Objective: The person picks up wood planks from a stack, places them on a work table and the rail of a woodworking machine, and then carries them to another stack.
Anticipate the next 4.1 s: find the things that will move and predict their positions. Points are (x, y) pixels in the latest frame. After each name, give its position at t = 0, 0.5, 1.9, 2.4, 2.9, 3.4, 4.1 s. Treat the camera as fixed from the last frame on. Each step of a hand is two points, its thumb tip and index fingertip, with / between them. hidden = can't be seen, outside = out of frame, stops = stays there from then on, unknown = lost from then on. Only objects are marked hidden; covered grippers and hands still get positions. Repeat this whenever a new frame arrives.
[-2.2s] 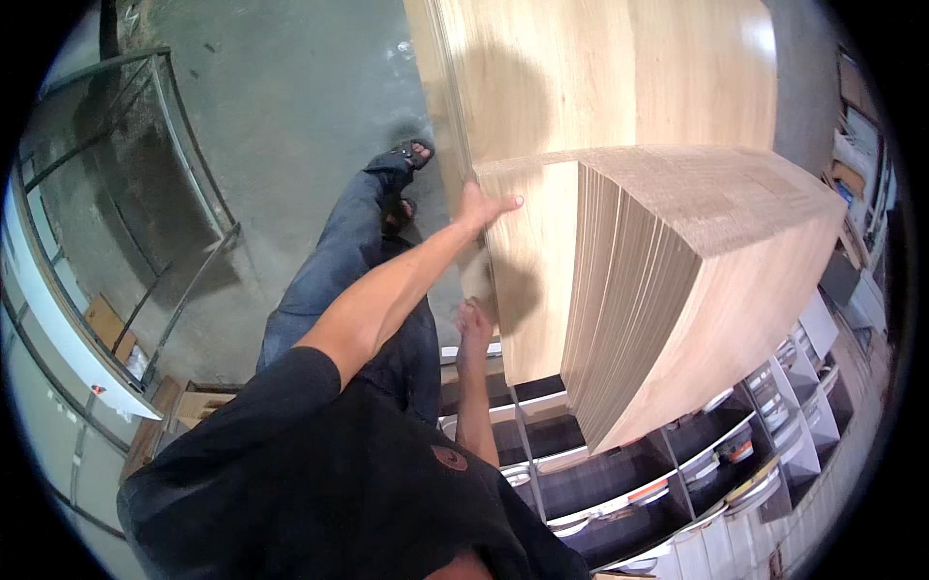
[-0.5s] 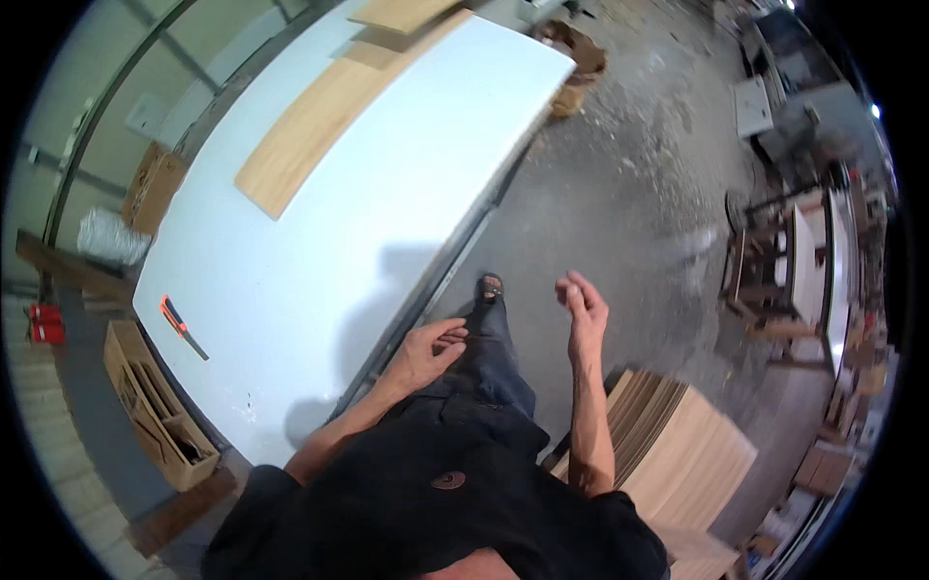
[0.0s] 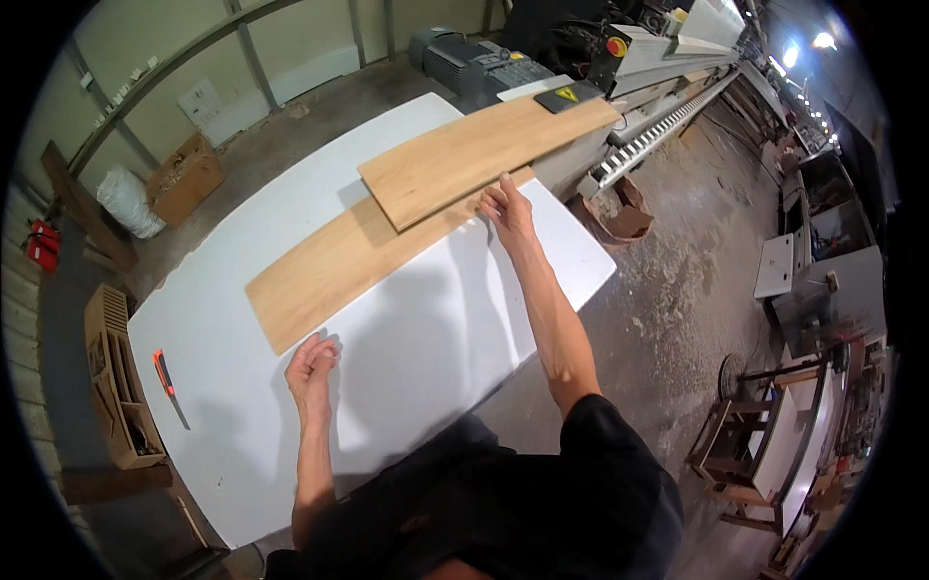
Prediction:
light wood plank: (486, 148) (413, 209) (359, 245) (362, 289) (351, 282) (349, 270) (383, 275)
left hand: (328, 351)/(321, 335) (297, 311)/(274, 304) (328, 320)/(284, 314) (311, 389)/(268, 371) (300, 381)/(263, 357) (294, 379)/(266, 357) (279, 397)/(263, 390)
right hand: (503, 180)/(493, 183) (411, 238)/(407, 237) (516, 192)/(514, 177) (515, 196)/(512, 183) (522, 204)/(516, 180) (513, 190)/(506, 173) (483, 215)/(478, 182)

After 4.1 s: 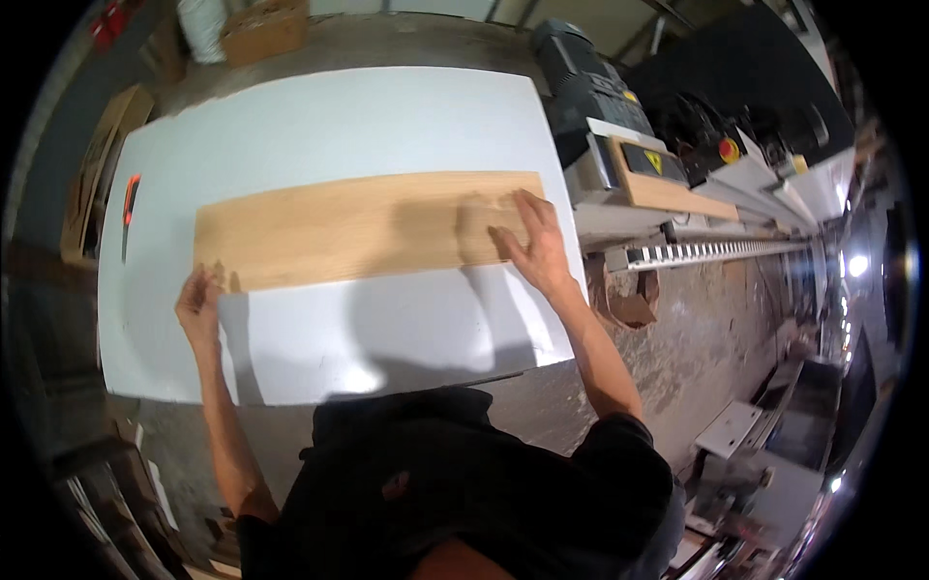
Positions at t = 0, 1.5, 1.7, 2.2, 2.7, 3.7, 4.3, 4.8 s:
light wood plank: (370, 228) (386, 253) (386, 253) hidden hidden hidden hidden hidden
light wood plank: (671, 197) (547, 182) (491, 198) (344, 235) (336, 245) (319, 266) (314, 275) (363, 229)
left hand: (213, 282)/(204, 266) (394, 195)/(385, 192) (318, 233)/(318, 237) (207, 252)/(195, 266) (237, 244)/(223, 243) (230, 286)/(207, 241) (223, 242)/(210, 251) (212, 245)/(199, 251)
right hand: (504, 231)/(520, 196) (652, 201)/(660, 208) (638, 189)/(642, 198) (549, 216)/(558, 215) (558, 228)/(563, 220) (548, 244)/(562, 207) (542, 240)/(559, 201) (535, 260)/(558, 218)

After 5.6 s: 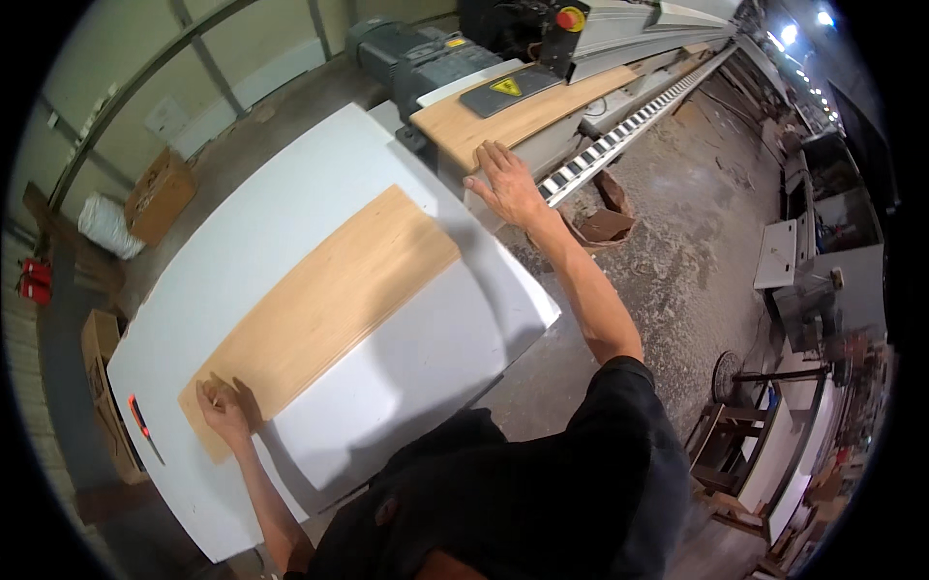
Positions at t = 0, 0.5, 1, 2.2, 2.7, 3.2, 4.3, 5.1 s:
light wood plank: (327, 312) (327, 312) (327, 312) hidden hidden hidden (304, 434) hidden
light wood plank: (530, 113) (495, 126) (442, 151) (296, 321) (323, 395) (311, 459) (292, 437) outside
left hand: (223, 385)/(201, 380) (339, 220)/(339, 222) (317, 234)/(313, 232) (208, 421)/(201, 428) (237, 462)/(233, 463) (262, 472)/(247, 444) (259, 495)/(216, 474) (323, 576)/(301, 562)
right hand: (470, 183)/(484, 148) (494, 151)/(511, 128) (499, 145)/(512, 123) (437, 230)/(443, 205) (507, 292)/(528, 290) (593, 270)/(580, 263) (550, 247)/(514, 218) unknown

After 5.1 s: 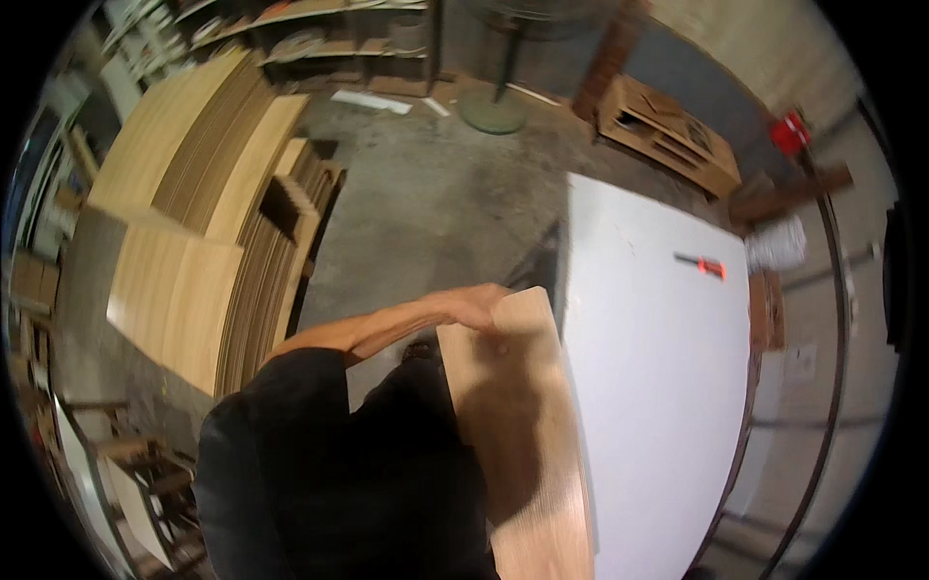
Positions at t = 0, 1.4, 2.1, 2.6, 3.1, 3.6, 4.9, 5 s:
light wood plank: (525, 449) (301, 172) (254, 174) (262, 167) (259, 156) (255, 169) stops
left hand: (503, 353)/(524, 326) (243, 264)/(243, 279) (222, 260)/(228, 281) (229, 271)/(235, 290) (229, 245)/(236, 259) (231, 240)/(231, 277) (337, 284)/(343, 297) (370, 294)/(376, 303)

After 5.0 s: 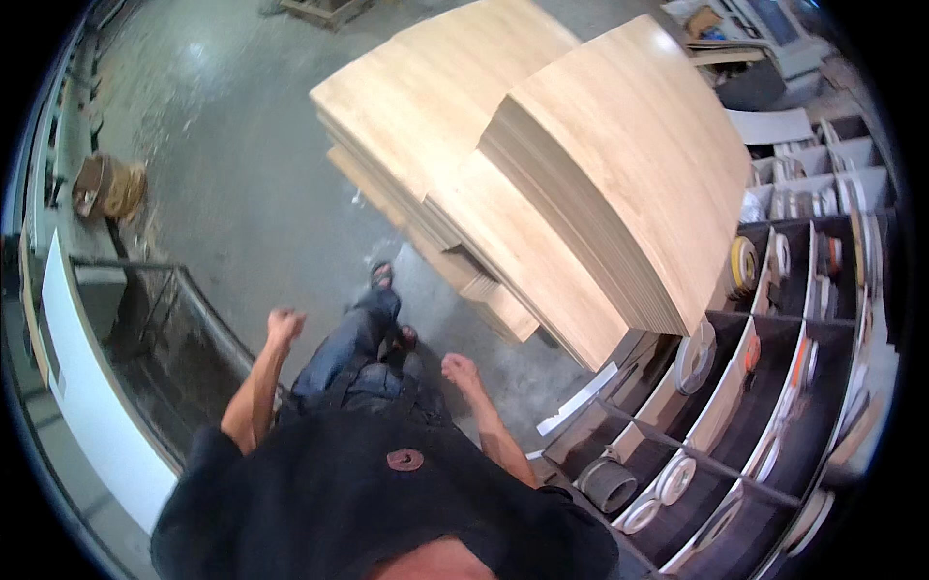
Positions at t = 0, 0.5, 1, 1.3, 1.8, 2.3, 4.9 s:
light wood plank: (32, 312) (32, 312) (32, 312) (32, 312) (30, 298) (32, 309) (111, 347)
left hand: (304, 313)/(299, 311) (242, 319)/(241, 313) (136, 337)/(132, 334) (103, 386)/(105, 388) (65, 391)/(71, 387) (83, 391)/(89, 394) unknown
right hand: (447, 358)/(445, 356) (404, 310)/(406, 318) (216, 255)/(222, 255) (96, 271)/(96, 265) (74, 300)/(68, 298) (50, 286)/(56, 289) (63, 254)/(61, 246)

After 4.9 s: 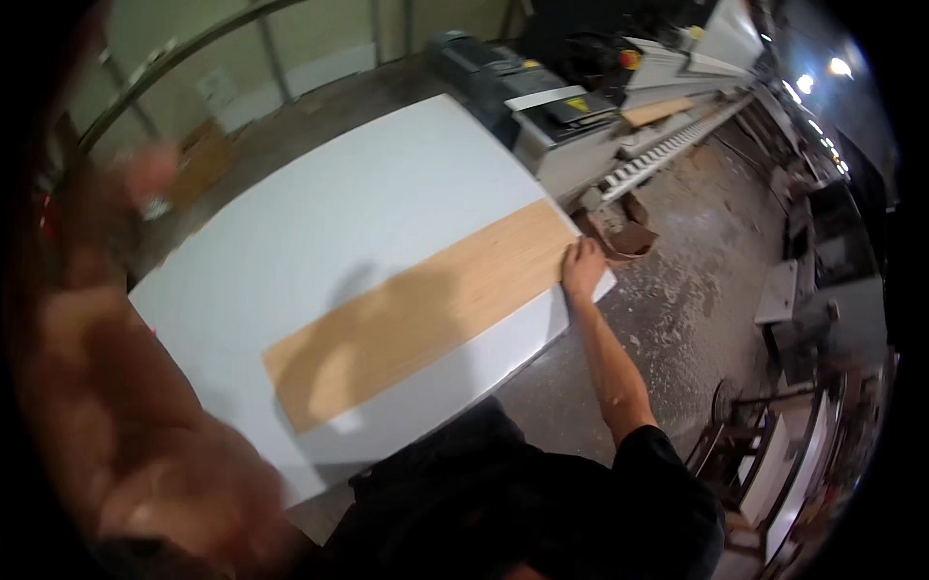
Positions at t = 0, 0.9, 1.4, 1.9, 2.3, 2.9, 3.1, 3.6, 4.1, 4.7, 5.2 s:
light wood plank: (428, 312) (447, 300) (487, 287) (519, 273) (519, 273) (519, 273) (519, 273) hidden hidden hidden hidden
light wood plank: (656, 110) (656, 110) (656, 110) (623, 132) (601, 137) (562, 168) (538, 208) (472, 277) (440, 302) (523, 261) (560, 268)
right hand: (580, 247)/(591, 238) (573, 248)/(584, 238) (560, 243)/(578, 217) (547, 171)/(558, 152) (565, 151)/(579, 137) (564, 153)/(568, 153) (561, 199)/(565, 201) (585, 251)/(586, 233) (597, 278)/(593, 234) (591, 271)/(588, 249) (563, 251)/(574, 234)

